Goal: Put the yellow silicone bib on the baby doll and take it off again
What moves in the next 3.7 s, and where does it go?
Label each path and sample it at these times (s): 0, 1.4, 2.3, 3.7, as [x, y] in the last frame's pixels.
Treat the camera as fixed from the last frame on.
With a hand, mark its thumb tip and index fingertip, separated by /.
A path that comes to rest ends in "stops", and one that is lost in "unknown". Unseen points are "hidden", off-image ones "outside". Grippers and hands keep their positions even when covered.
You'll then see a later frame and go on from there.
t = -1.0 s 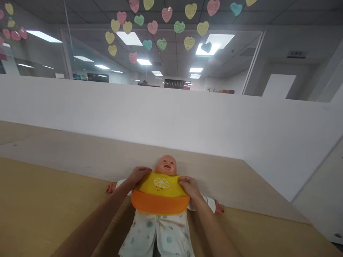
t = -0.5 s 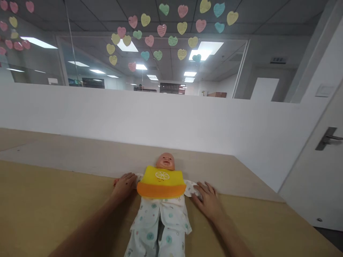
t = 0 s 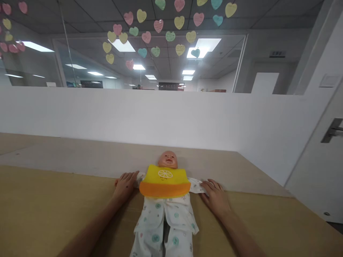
left hand: [131, 181]/[138, 174] [135, 225]/[141, 220] unknown
right hand: [205, 192]/[200, 186] [195, 229]/[199, 203] [196, 204]/[185, 190] [182, 164]/[179, 166]

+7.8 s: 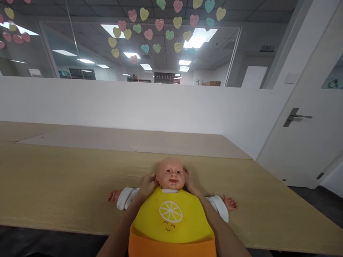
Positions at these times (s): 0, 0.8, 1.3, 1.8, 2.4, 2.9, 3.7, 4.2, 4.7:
yellow silicone bib with orange pocket: [171, 223] [169, 220] [170, 219] [170, 218] [168, 220] [167, 221] [227, 186] [219, 159] [243, 187]
left hand: [161, 184]/[165, 182] [156, 179]/[162, 176] [156, 182]/[161, 176] [156, 178]/[158, 174] [159, 182]/[162, 173] [162, 186]/[165, 168] [139, 210]/[141, 212] [138, 209]/[141, 206] [138, 209]/[140, 206]

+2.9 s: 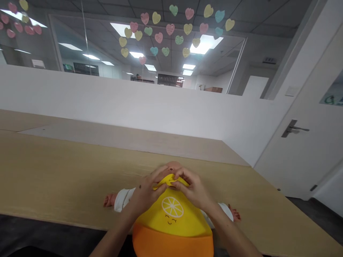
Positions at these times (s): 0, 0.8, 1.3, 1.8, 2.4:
yellow silicone bib with orange pocket: [172, 218] [232, 188] [222, 163] [241, 192] hidden
left hand: [167, 185]/[171, 167] [141, 207]/[142, 209] [140, 206]/[142, 204] [140, 206]/[142, 203] [138, 206]/[139, 202]
right hand: [172, 182]/[175, 182] [240, 135]/[252, 132] [232, 127]/[242, 128] [262, 171]/[270, 172] unknown

